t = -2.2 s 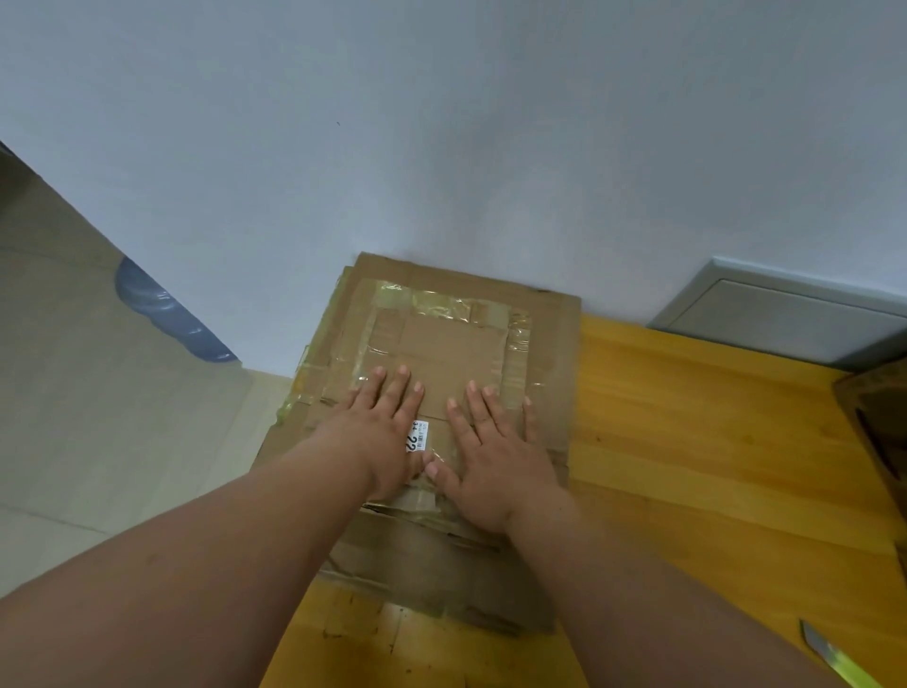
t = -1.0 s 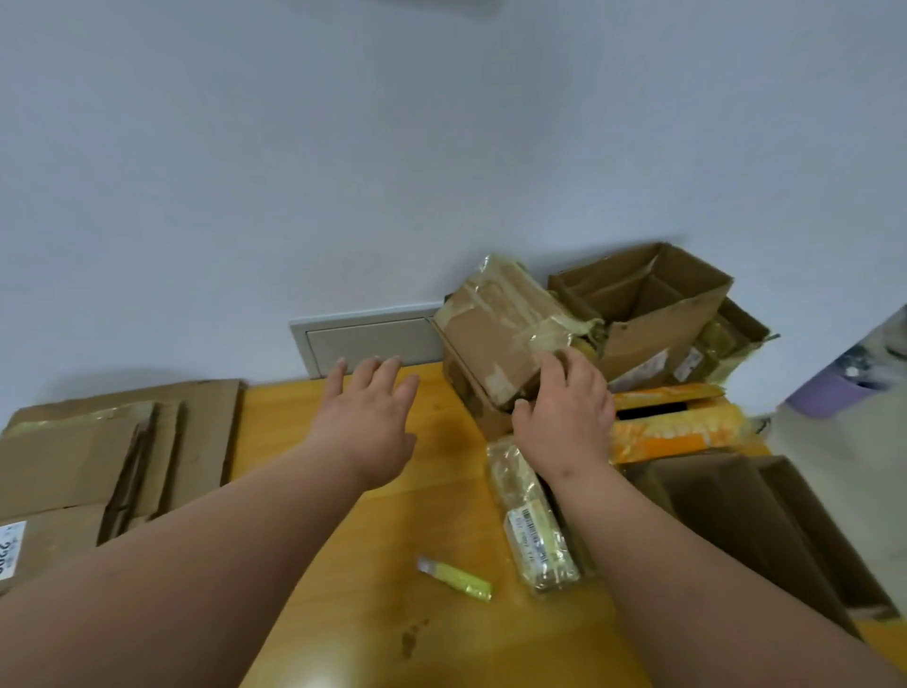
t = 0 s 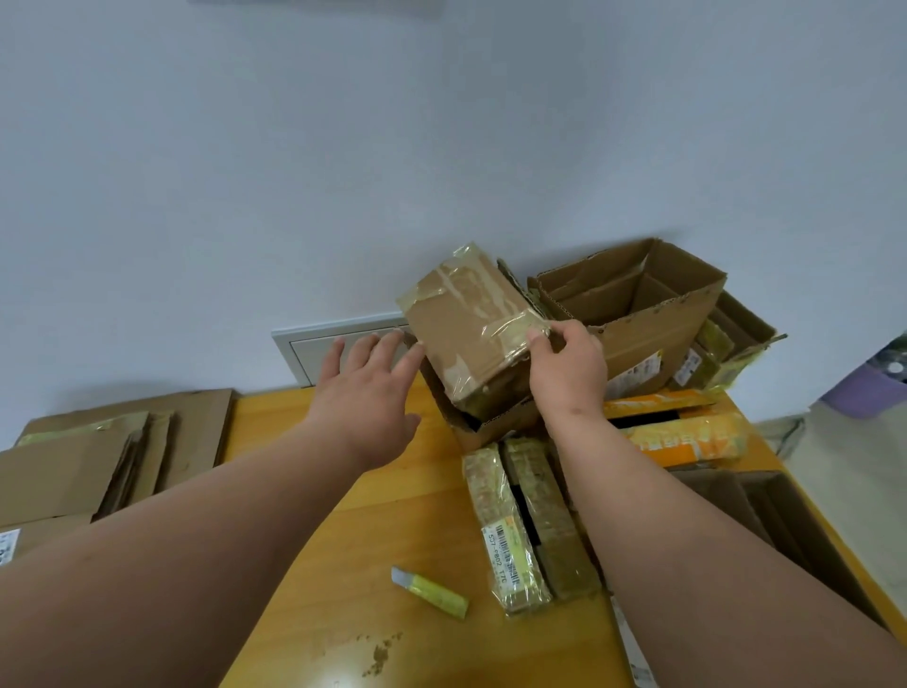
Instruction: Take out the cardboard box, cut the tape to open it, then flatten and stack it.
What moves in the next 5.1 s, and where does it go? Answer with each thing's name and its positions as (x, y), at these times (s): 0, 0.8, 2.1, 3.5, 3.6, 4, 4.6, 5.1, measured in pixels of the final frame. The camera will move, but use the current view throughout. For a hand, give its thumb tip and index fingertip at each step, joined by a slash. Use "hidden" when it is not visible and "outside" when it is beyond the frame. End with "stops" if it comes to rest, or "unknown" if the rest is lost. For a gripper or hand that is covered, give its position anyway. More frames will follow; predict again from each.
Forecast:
small taped brown cardboard box: (475, 326) (334, 411) (312, 517) (311, 522) (311, 521) (314, 523) (322, 530) (325, 533)
yellow utility knife: (431, 592) (431, 592) (418, 580) (380, 482) (378, 485) (384, 488) (407, 513) (420, 550)
left hand: (423, 403)/(421, 329) (303, 509)/(297, 350) (332, 565)/(320, 452) (332, 574)/(319, 455) (333, 573)/(319, 454) (336, 577)/(330, 454) (345, 583)/(357, 463) (353, 583)/(368, 464)
right hand: (540, 323)/(548, 319) (421, 375)/(417, 396) (427, 591)/(433, 570) (368, 473)/(369, 480) (369, 476)/(372, 492) (372, 477)/(379, 494) (395, 504)/(400, 517) (406, 525)/(399, 540)

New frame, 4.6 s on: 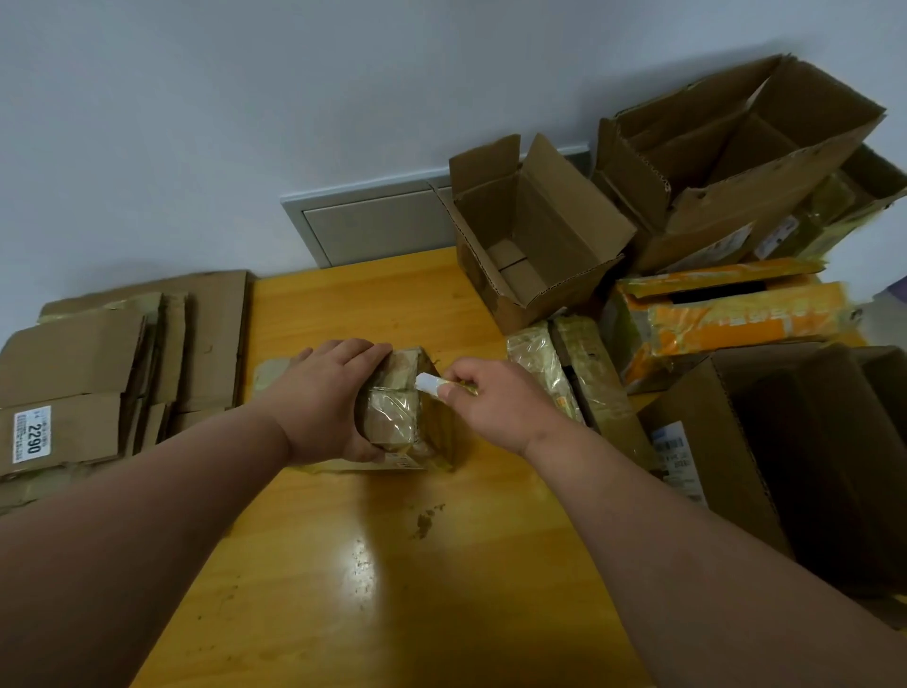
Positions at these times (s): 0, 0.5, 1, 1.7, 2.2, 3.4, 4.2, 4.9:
small taped brown cardboard box: (357, 410) (363, 412) (363, 412) (365, 409) (365, 408) (352, 427) (353, 448) (357, 441)
yellow utility knife: (449, 392) (467, 428) (462, 408) (466, 421) (475, 407) (426, 379) (372, 360) (487, 394)
left hand: (387, 458)/(390, 340) (396, 459)/(403, 342) (398, 457)/(405, 345) (401, 447)/(400, 335) (403, 446)/(403, 341) (382, 403)/(325, 324) (319, 444)/(256, 355) (380, 506)/(411, 377)
right hand: (436, 382)/(442, 395) (448, 404)/(442, 419) (445, 397)/(443, 420) (454, 412)/(452, 434) (463, 396)/(469, 421) (403, 370)/(417, 370) (382, 354)/(383, 344) (480, 392)/(483, 373)

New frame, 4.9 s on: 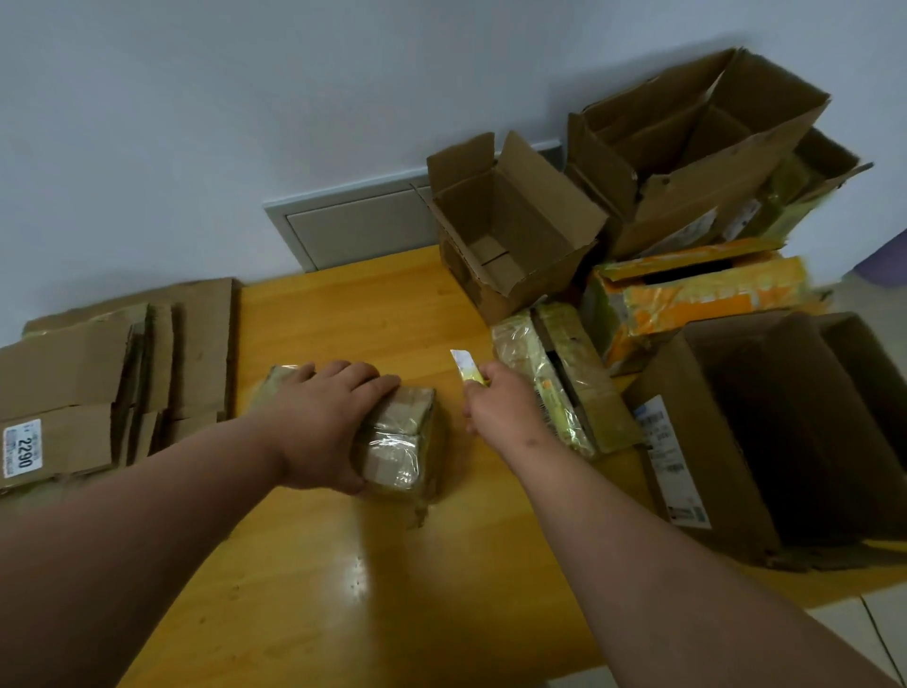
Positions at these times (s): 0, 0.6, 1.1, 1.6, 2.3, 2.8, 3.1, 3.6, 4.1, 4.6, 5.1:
yellow utility knife: (475, 379) (470, 407) (468, 403) (468, 400) (467, 398) (464, 397) (463, 413) (474, 423) (457, 407) (466, 445) (469, 411)
left hand: (377, 494)/(401, 369) (395, 467)/(403, 359) (395, 469)/(401, 357) (397, 466)/(401, 356) (397, 467)/(399, 357) (394, 469)/(400, 356) (393, 472)/(401, 359) (393, 468)/(400, 359) (393, 464)/(400, 354) (391, 465)/(399, 347) (414, 466)/(381, 341)
right hand: (468, 380)/(470, 363) (466, 409)/(462, 395) (464, 405)/(459, 394) (467, 405)/(461, 390) (464, 402)/(460, 390) (458, 401)/(456, 392) (458, 418)/(456, 413) (467, 428)/(463, 425) (450, 410)/(445, 400) (453, 443)/(454, 444) (463, 418)/(456, 399)

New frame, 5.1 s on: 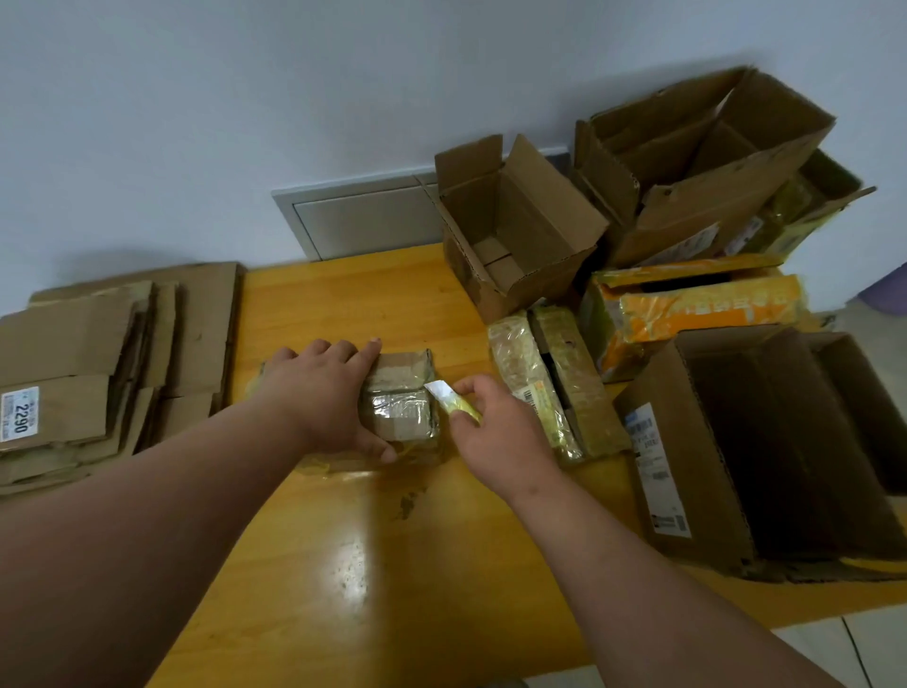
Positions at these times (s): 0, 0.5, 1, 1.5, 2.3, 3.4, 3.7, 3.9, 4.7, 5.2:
small taped brown cardboard box: (350, 411) (360, 384) (354, 387) (340, 394) (328, 404) (322, 405) (319, 404) (317, 406) (317, 405) (319, 363)
yellow utility knife: (459, 406) (426, 333) (399, 338) (332, 317) (289, 317) (281, 327) (281, 363) (286, 384) (301, 422) (404, 427)
left hand: (401, 455)/(378, 332) (407, 375)/(334, 330) (335, 369)/(305, 291) (300, 404)/(290, 300) (277, 417)/(289, 314) (271, 422)/(287, 324) (271, 422)/(287, 324) (273, 421)/(285, 322) (274, 462)/(326, 355) (320, 403)/(315, 341)
right hand: (454, 412)/(448, 393) (424, 336)/(429, 323) (407, 335)/(405, 319) (348, 320)/(348, 314) (316, 322)/(317, 312) (310, 334)/(311, 328) (315, 368)/(313, 366) (319, 391)/(315, 385) (346, 423)/(335, 432) (412, 416)/(409, 411)

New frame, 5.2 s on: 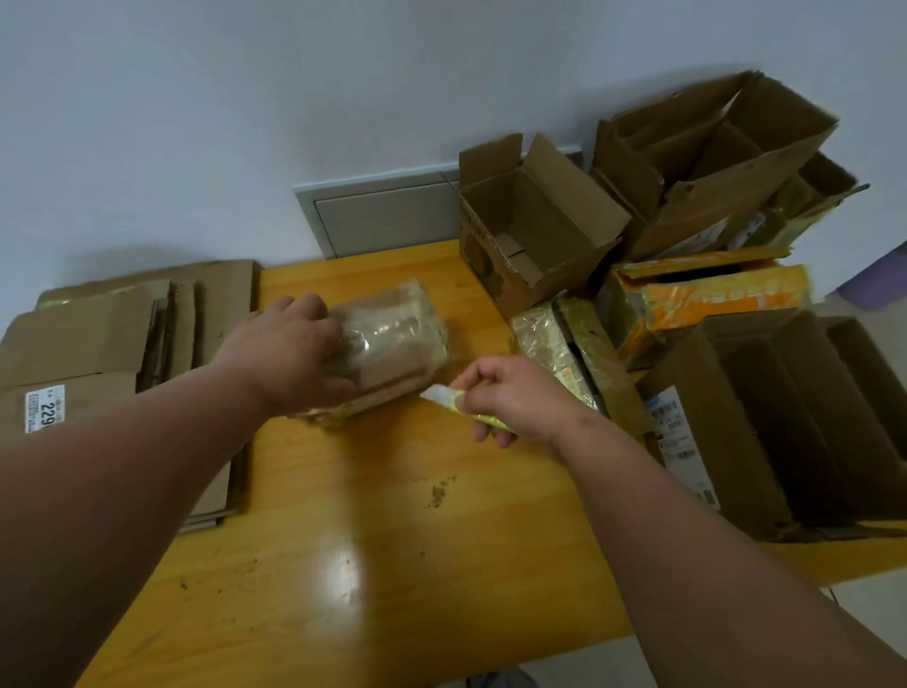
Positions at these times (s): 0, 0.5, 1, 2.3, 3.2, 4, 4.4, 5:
small taped brown cardboard box: (357, 355) (357, 355) (350, 334) (337, 347) (350, 333) (302, 374) (313, 375) (298, 379)
yellow utility knife: (468, 407) (487, 362) (471, 319) (467, 439) stops
left hand: (361, 392)/(351, 333) (370, 377)/(358, 325) (400, 352)/(393, 358) (366, 409)/(298, 296) (285, 335)/(262, 268) (226, 282)/(195, 316) (283, 393)/(200, 301) (188, 319)/(215, 336)
right hand: (456, 402)/(454, 397) (477, 356)/(479, 347) (465, 318)/(463, 313) (377, 342)/(399, 268) (437, 313)/(430, 308) (374, 358)/(362, 365) (375, 379)/(371, 300) (379, 386)/(369, 317)

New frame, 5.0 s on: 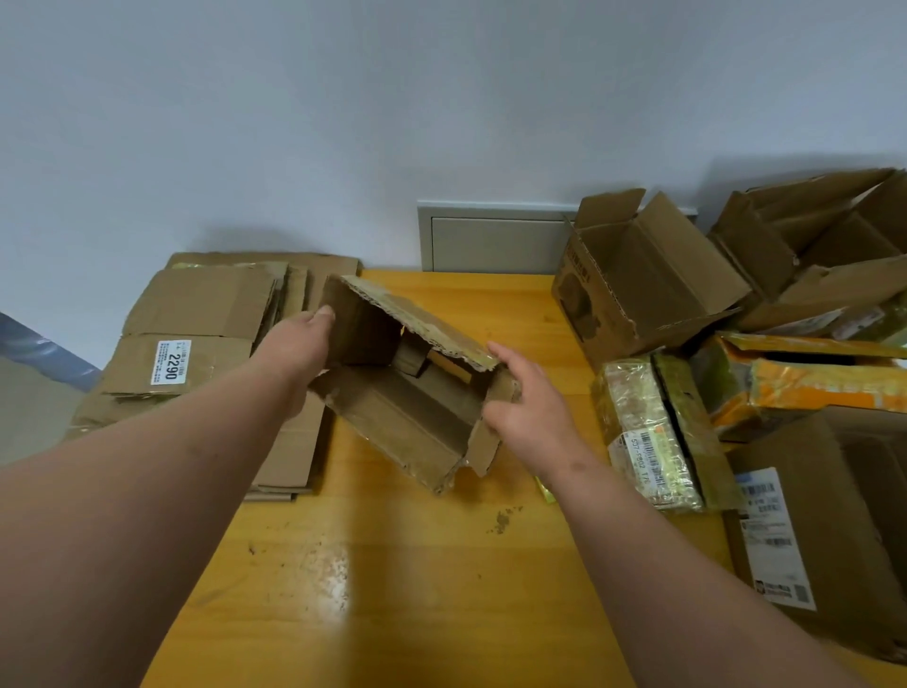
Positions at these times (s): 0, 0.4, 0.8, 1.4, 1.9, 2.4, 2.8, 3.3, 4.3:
small taped brown cardboard box: (408, 380) (400, 391) (395, 389) (404, 377) (416, 371) (405, 370) (409, 367) (408, 366) (429, 373)
left hand: (324, 306)/(337, 325) (329, 280)/(342, 321) (382, 355)/(303, 306) (419, 398)/(377, 330) (433, 400)/(396, 336) (460, 401)/(402, 340) (457, 387)/(408, 342) (434, 391)/(421, 400) (450, 401)/(448, 404)
right hand: (486, 404)/(487, 336) (417, 463)/(429, 380) (455, 392)/(471, 368) (446, 400)/(472, 389) (490, 414)/(466, 387) (449, 373)/(433, 384) (469, 386)/(474, 410) (472, 396)/(470, 392) (465, 349)/(486, 337)

